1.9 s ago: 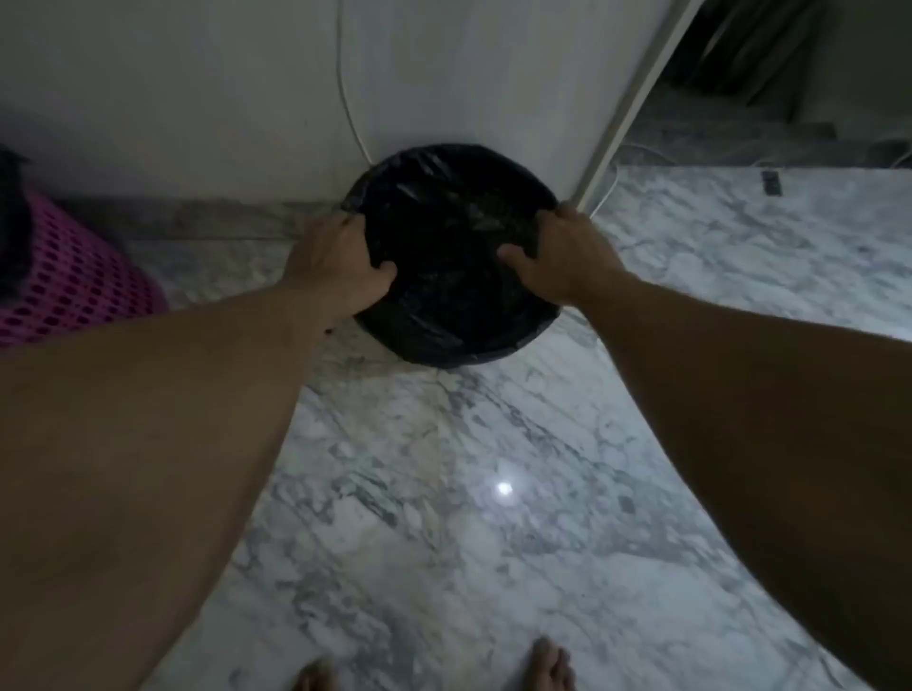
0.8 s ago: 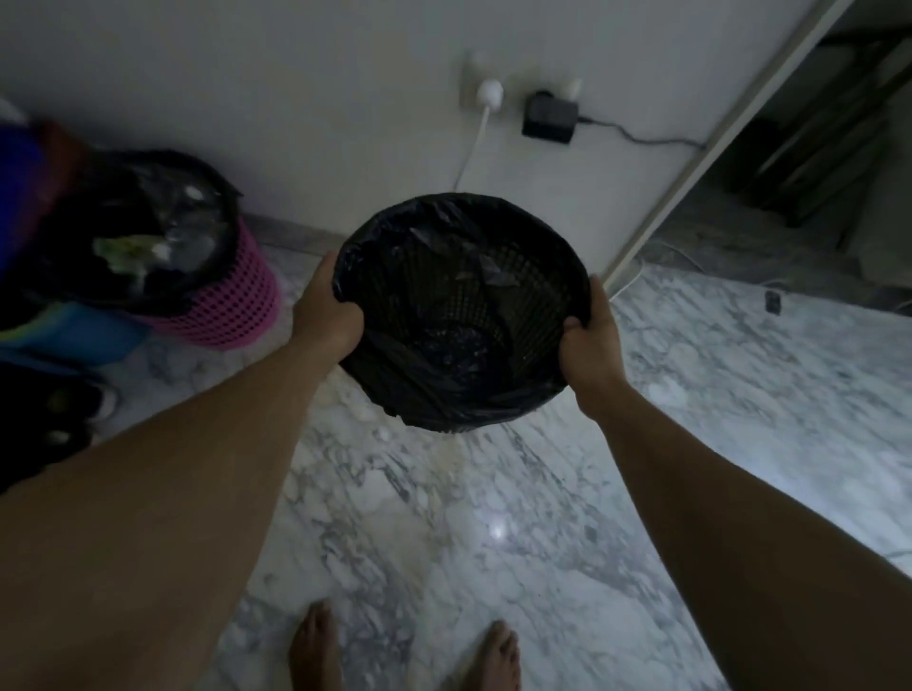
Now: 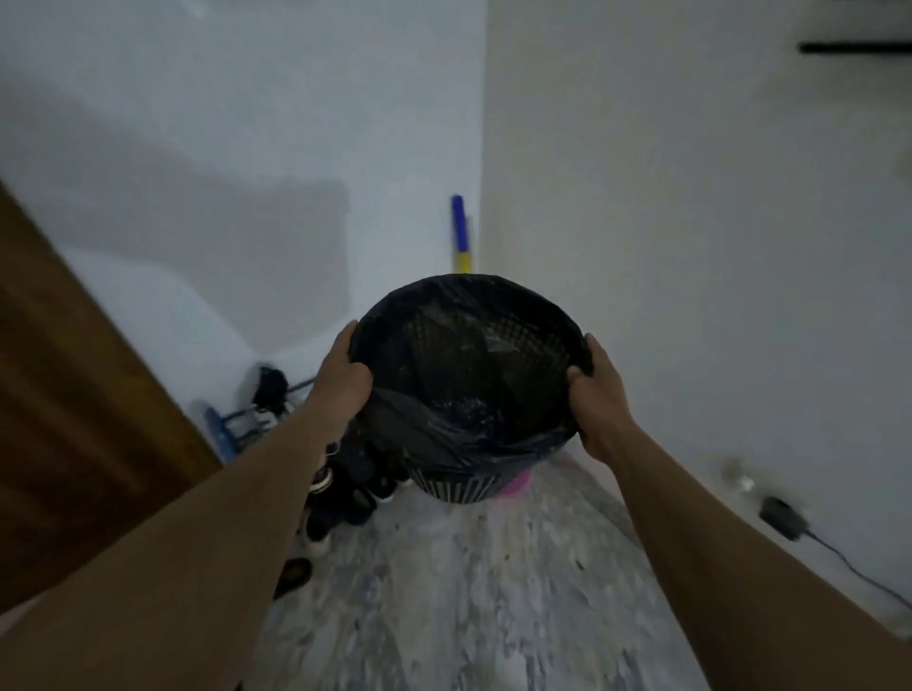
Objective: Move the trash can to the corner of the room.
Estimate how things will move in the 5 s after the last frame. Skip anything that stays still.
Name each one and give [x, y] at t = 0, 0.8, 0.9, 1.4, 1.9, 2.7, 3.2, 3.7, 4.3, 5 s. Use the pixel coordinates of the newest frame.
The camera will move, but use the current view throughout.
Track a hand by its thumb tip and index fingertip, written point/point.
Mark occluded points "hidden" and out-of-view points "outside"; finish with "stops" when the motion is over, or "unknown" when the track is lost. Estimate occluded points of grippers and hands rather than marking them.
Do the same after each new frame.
black trash can with bag liner: [469, 385] outside hidden hidden hidden hidden hidden hidden hidden hidden
right hand: [574, 372]/[588, 336] outside outside unknown

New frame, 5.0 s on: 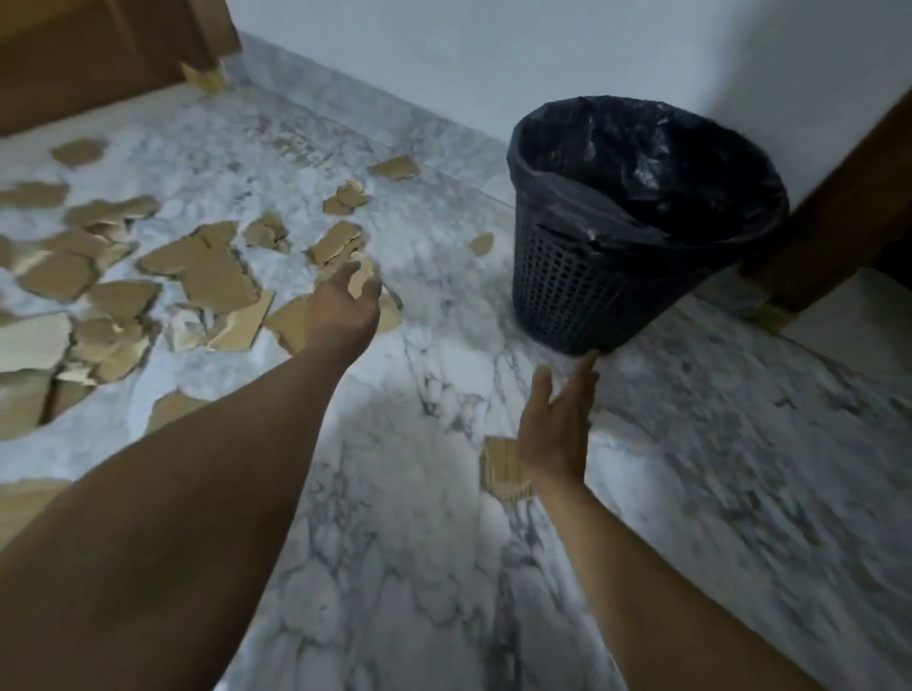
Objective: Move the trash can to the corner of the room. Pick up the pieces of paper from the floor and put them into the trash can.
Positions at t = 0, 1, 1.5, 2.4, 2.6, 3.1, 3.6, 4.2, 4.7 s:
handful of cardboard scraps with large cream piece: hidden [315, 280] [294, 294] [236, 325] [241, 339] [248, 357] [327, 247] [725, 35] [662, 201]
handful of brown and white cardboard scraps: [93, 346] [93, 346] [103, 339] [100, 374] [98, 388] [118, 418] [178, 331] outside [617, 176]
left hand: [377, 274]/[358, 265] [285, 302]/[244, 277] [203, 292]/[174, 293] [164, 344]/[105, 352] [159, 367]/[96, 361] [135, 393]/[91, 377] [193, 293]/[169, 225] outside [702, 66]/[593, 30]
right hand: [548, 368]/[595, 354] [285, 276]/[304, 256] [263, 290]/[294, 259] [197, 326]/[227, 281] [204, 340]/[233, 299] [204, 352]/[241, 314] [292, 215]/[336, 179] outside [764, 24]/[742, 49]

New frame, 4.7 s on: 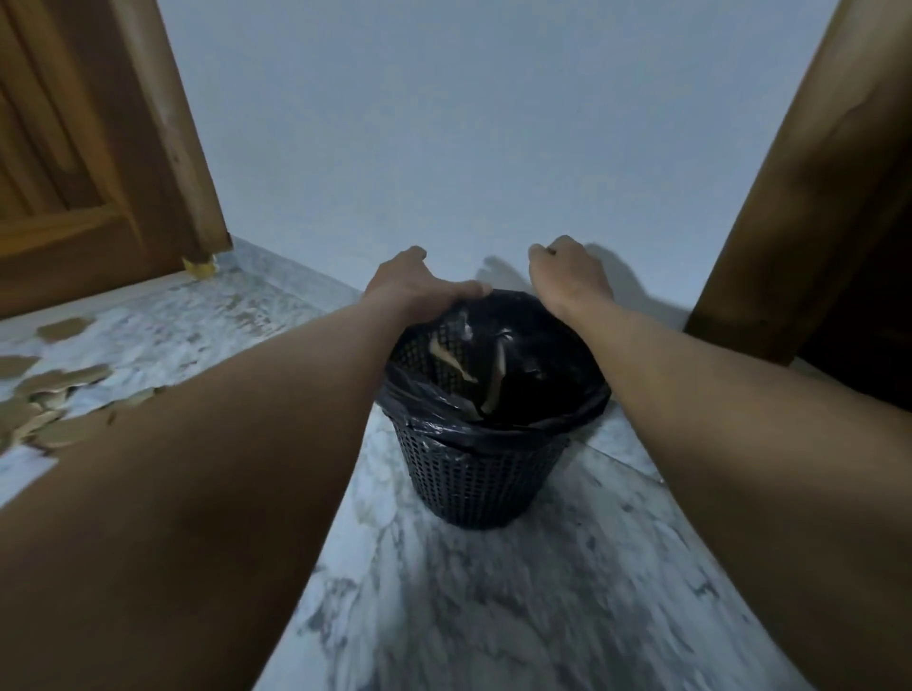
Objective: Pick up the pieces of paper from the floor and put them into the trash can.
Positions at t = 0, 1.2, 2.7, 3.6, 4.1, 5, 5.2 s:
bunch of small torn cardboard pieces: hidden [107, 424] [41, 552] [2, 621] [8, 623] [119, 432] [226, 328]
left hand: [490, 282]/[422, 254] [186, 427]/[146, 399] [65, 583]/outside outside outside [68, 396]/[76, 390] [187, 289]/[187, 281]
right hand: [543, 250]/[545, 263] [338, 396]/[382, 385] [54, 485]/[121, 446] outside/[47, 533] [54, 568]/[138, 518] [111, 385]/[155, 344] [218, 278]/[260, 246]

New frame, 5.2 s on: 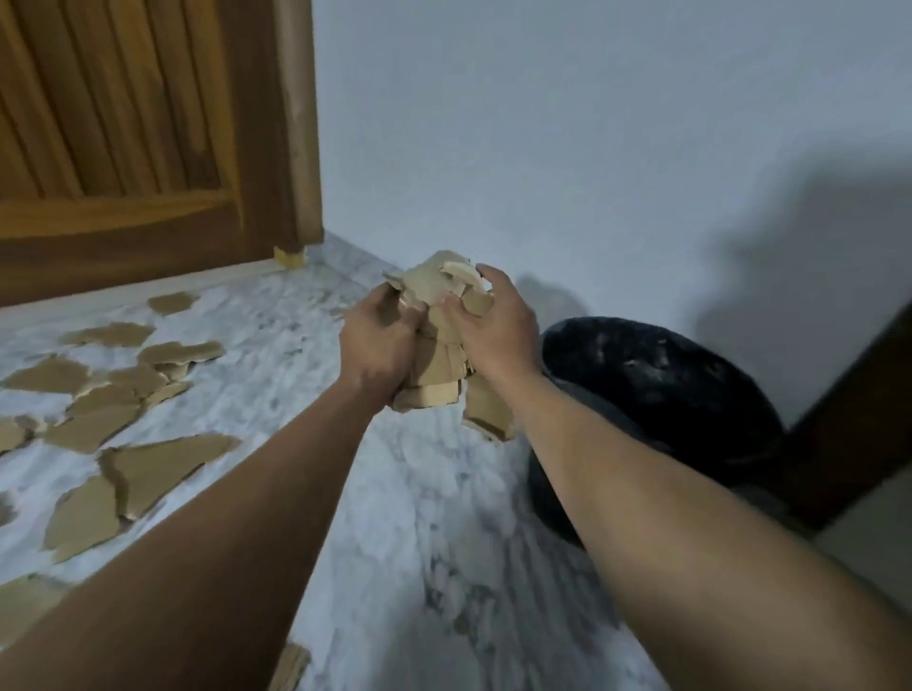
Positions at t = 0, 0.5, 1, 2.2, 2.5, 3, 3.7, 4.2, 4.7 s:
bunch of small torn cardboard pieces: [442, 339] [665, 349] hidden hidden hidden hidden hidden hidden hidden
bunch of large brown cardboard pieces: hidden hidden hidden outside [0, 647] outside outside outside outside
left hand: [419, 301]/[425, 294] [661, 331]/[641, 302] [531, 324]/[515, 298] outside outside outside outside outside outside
right hand: [443, 292]/[470, 266] [673, 306]/[699, 286] [596, 296]/[600, 283] [14, 642]/[63, 560] [30, 511]/[92, 449] outside/[50, 515] outside/[84, 546] outside outside

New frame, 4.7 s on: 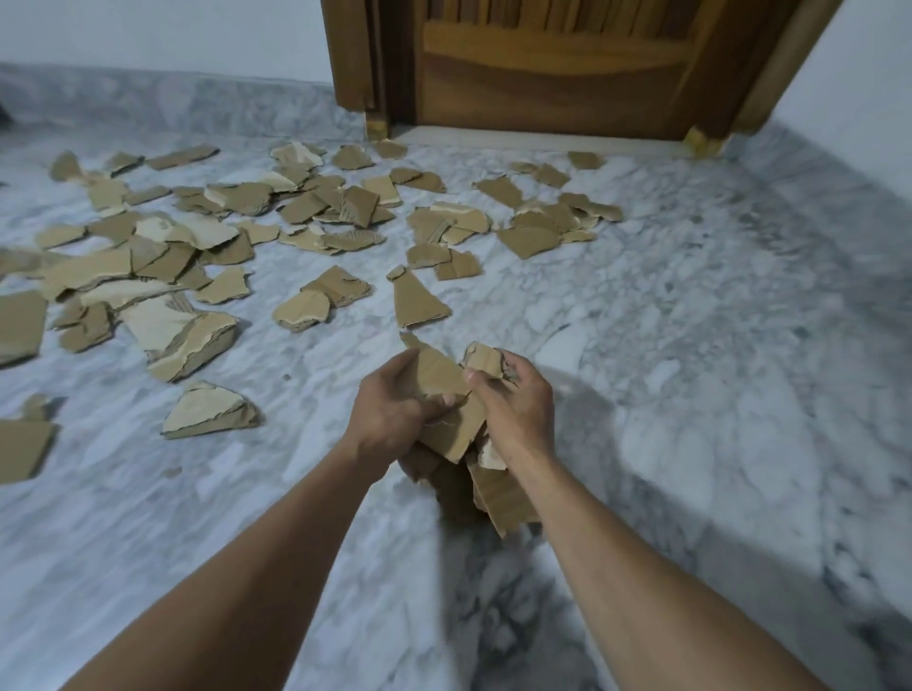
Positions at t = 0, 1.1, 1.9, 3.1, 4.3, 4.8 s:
bunch of large brown cardboard pieces: [459, 425] outside hidden hidden hidden hidden
bunch of cardboard scraps with rounded tan piece: [549, 218] [549, 218] [549, 218] [529, 212] [482, 222] [462, 251]
left hand: [458, 401]/[418, 354] outside [884, 220]/[847, 197] [521, 216]/[482, 196] [474, 238]/[460, 222] [442, 248]/[425, 234]
right hand: [467, 369]/[487, 355] outside outside [559, 173]/[584, 167] [505, 223]/[497, 229] [506, 277]/[551, 271]

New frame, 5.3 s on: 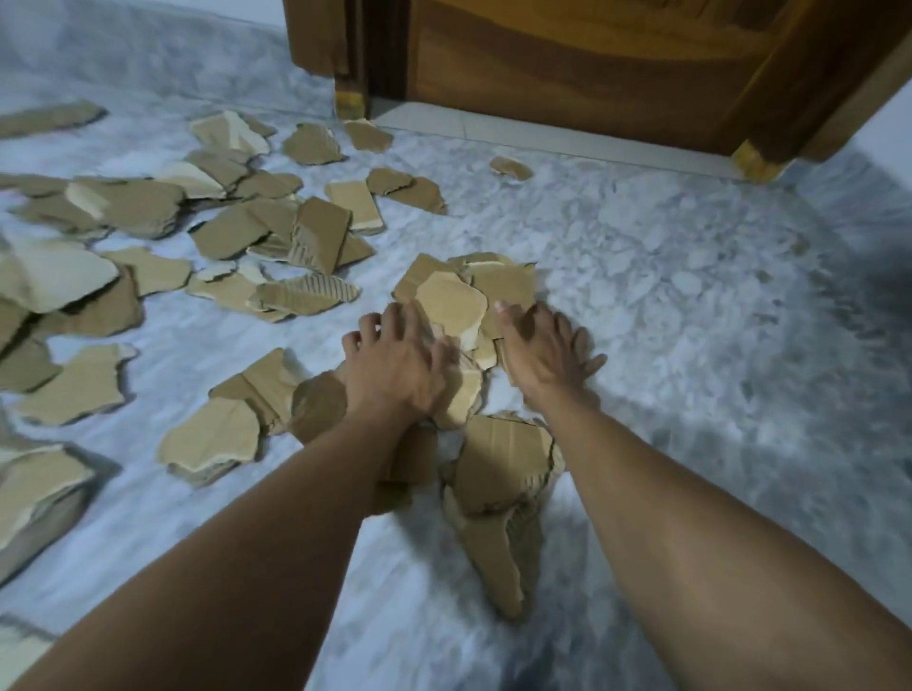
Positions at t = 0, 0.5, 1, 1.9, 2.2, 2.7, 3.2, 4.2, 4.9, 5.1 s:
bunch of cardboard scraps with rounded tan piece: [459, 321] [467, 313] [747, 347] hidden hidden hidden hidden hidden hidden hidden
pile of mixed torn cardboard pieces: hidden hidden hidden hidden hidden hidden [489, 547] [359, 313] [319, 299] [345, 320]
left hand: [445, 332]/[406, 299] [451, 319]/[414, 306] [713, 323]/[634, 281] unknown
right hand: [503, 302]/[536, 306] [482, 315]/[524, 283] [747, 350]/[869, 293] unknown

